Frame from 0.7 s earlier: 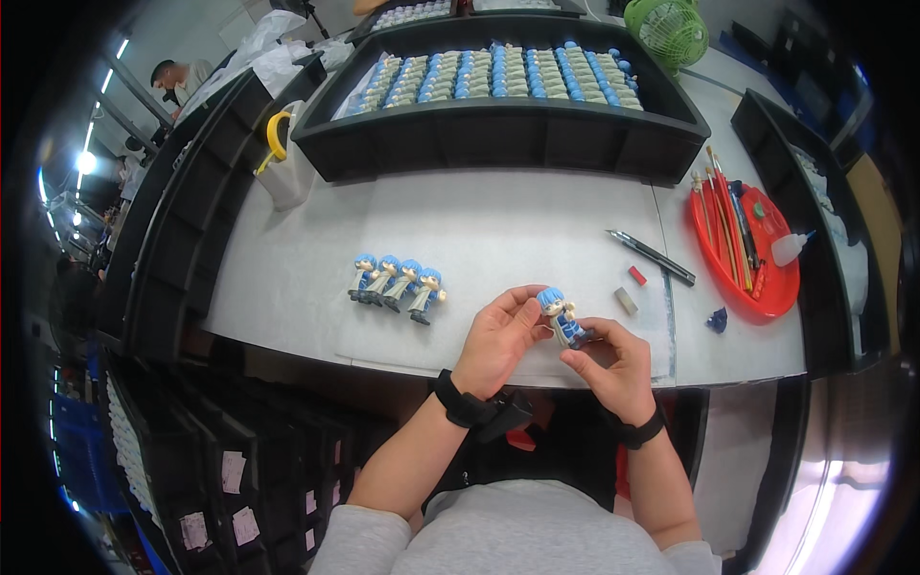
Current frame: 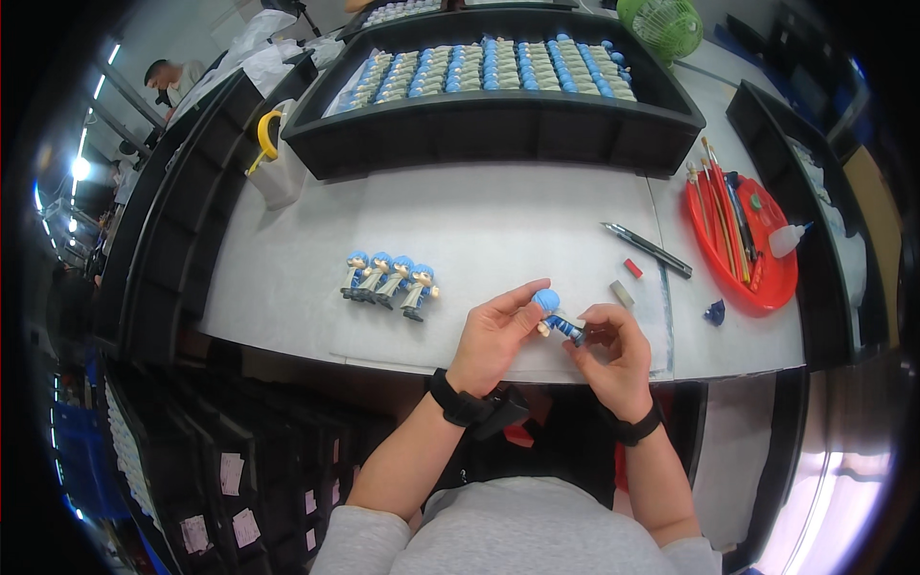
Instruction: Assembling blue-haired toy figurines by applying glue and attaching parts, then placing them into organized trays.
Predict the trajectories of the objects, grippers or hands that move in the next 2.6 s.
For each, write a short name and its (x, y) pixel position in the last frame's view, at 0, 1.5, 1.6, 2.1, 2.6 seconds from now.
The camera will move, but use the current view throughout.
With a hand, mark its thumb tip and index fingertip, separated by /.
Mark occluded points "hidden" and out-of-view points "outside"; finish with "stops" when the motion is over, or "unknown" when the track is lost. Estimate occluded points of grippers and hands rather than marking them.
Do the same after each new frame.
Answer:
blue-haired toy figurine: (558, 319) (711, 395) (705, 386) hidden hidden
left hand: (537, 307)/(548, 284) (502, 313)/(515, 287) (503, 313)/(516, 287) (553, 356)/(557, 322) (441, 300)/(395, 238)
right hand: (570, 350)/(587, 316) (713, 398)/(716, 401) (708, 384)/(708, 390) (735, 390)/(736, 380) (750, 371)/(750, 363)

